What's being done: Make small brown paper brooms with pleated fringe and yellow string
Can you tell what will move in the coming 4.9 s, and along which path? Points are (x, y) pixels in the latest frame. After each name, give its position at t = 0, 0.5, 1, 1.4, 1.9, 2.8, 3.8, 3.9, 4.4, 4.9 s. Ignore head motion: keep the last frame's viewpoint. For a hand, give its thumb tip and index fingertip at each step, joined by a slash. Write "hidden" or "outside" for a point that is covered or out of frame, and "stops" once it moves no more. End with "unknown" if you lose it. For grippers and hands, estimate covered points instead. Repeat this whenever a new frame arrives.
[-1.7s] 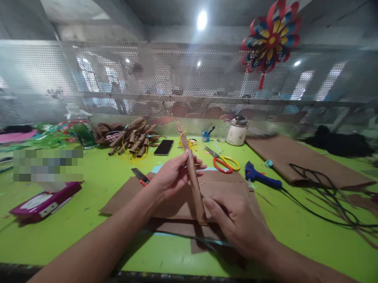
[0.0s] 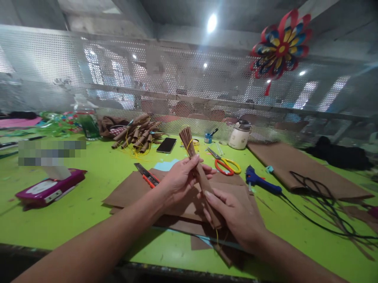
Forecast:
brown paper broom with yellow string: (200, 175) (196, 179) (197, 188) (196, 186) (192, 182) (188, 173) (187, 174) (186, 176) (191, 174) (184, 170)
left hand: (199, 158)/(202, 162) (195, 155)/(199, 159) (208, 159)/(215, 169) (211, 164)/(215, 173) (206, 159)/(205, 167) (195, 147)/(201, 153) (193, 149)/(198, 162) (191, 147)/(199, 160) (193, 149)/(205, 163) (185, 140)/(197, 152)
right hand: (206, 192)/(198, 201) (207, 191)/(204, 205) (224, 151)/(217, 149) (234, 128)/(235, 130) (239, 118)/(243, 121) unknown

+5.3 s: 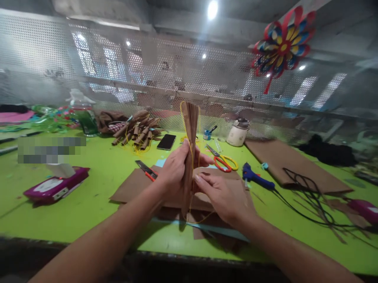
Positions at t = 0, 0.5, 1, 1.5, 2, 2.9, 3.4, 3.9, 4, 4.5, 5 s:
brown paper broom with yellow string: (188, 165) (183, 162) (178, 162) (177, 159) (177, 159) (172, 157) (172, 152) (173, 153) (174, 156) (201, 161) (202, 172)
left hand: (189, 140)/(199, 152) (179, 139)/(187, 147) (172, 139)/(178, 147) (172, 138)/(179, 144) (169, 139)/(178, 146) (166, 137)/(175, 144) (165, 138)/(174, 144) (165, 136)/(174, 140) (167, 137)/(175, 142) (170, 130)/(173, 121) (194, 174)/(206, 173)
right hand: (194, 176)/(192, 194) (188, 190)/(195, 205) (187, 208)/(194, 228) (184, 223)/(193, 238) (186, 223)/(198, 238) (194, 189)/(192, 174) (172, 190)/(172, 185) (174, 186)/(179, 188) (175, 185)/(179, 190) (216, 185)/(215, 192) (228, 198)/(229, 207)

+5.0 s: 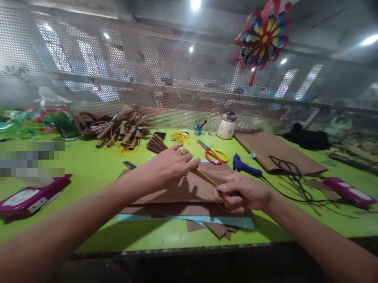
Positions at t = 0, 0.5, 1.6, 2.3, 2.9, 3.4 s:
brown paper broom with yellow string: (192, 167) (189, 178) (176, 174) stops
light blue paper sheet: (184, 219) (184, 219) (184, 219) (186, 211) (188, 209) (193, 201)
left hand: (184, 170)/(196, 168) (191, 186)/(190, 179) (188, 178)/(182, 174) stops
right hand: (218, 189)/(219, 198) (220, 190)/(220, 200) (245, 233)/(237, 231) (232, 220)/(228, 219) (235, 223)/(230, 223) (237, 218)/(228, 200)

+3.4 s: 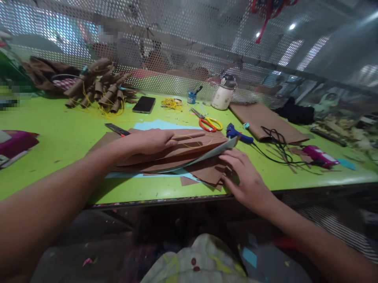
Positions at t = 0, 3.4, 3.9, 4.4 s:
large folded brown paper sheets: (174, 153) (172, 147) stops
light blue paper sheet: (183, 166) (178, 147) (179, 144) (182, 149)
small brown paper piece: (210, 169) (210, 169) (211, 157) (218, 161)
left hand: (178, 143)/(173, 141) (184, 152)/(197, 134) (184, 151)/(192, 134) (183, 156)/(199, 136)
right hand: (226, 174)/(219, 159) (196, 193)/(192, 196) (223, 168)/(218, 164) (229, 161)/(226, 163)

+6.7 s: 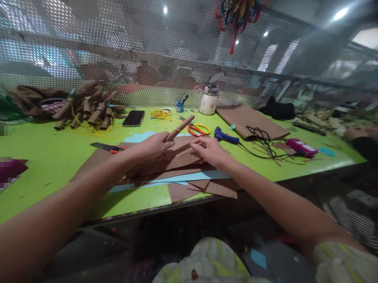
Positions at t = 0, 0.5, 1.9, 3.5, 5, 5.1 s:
brown paper broom with yellow string: (164, 142) (165, 145) (162, 137) (157, 149) (157, 144) (158, 144)
small brown paper piece: (201, 142) (186, 157) (178, 145) (174, 154) (182, 152) (185, 149)
left hand: (177, 144)/(173, 145) (175, 150)/(172, 150) (175, 142)/(171, 145) (168, 155)/(172, 149) (167, 150)/(162, 152) (167, 150)/(162, 152)

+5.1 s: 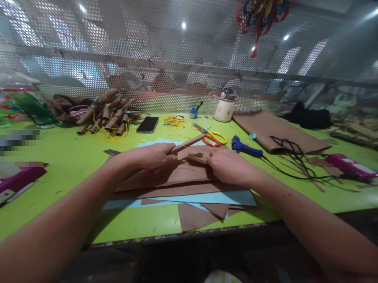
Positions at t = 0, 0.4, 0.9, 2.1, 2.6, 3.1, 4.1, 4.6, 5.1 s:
brown paper broom with yellow string: (170, 153) (165, 152) (174, 150) (184, 152) stops
small brown paper piece: (199, 159) (224, 149) (186, 169) (198, 159) (198, 162) (198, 164) hidden hidden hidden
left hand: (180, 160)/(174, 162) (180, 159)/(174, 161) (185, 156)/(181, 155) (187, 158)/(185, 160) (187, 160)/(185, 160) (189, 160)/(189, 161) (189, 161)/(188, 162) (188, 160)/(187, 161) (191, 161)/(189, 163)
right hand: (211, 168)/(212, 171) (220, 153)/(222, 158) (190, 181)/(186, 184) (203, 159)/(198, 160) (197, 168)/(197, 168) (195, 168)/(194, 165) (207, 155)/(208, 158) (219, 156)/(222, 160) (268, 167)/(272, 172)

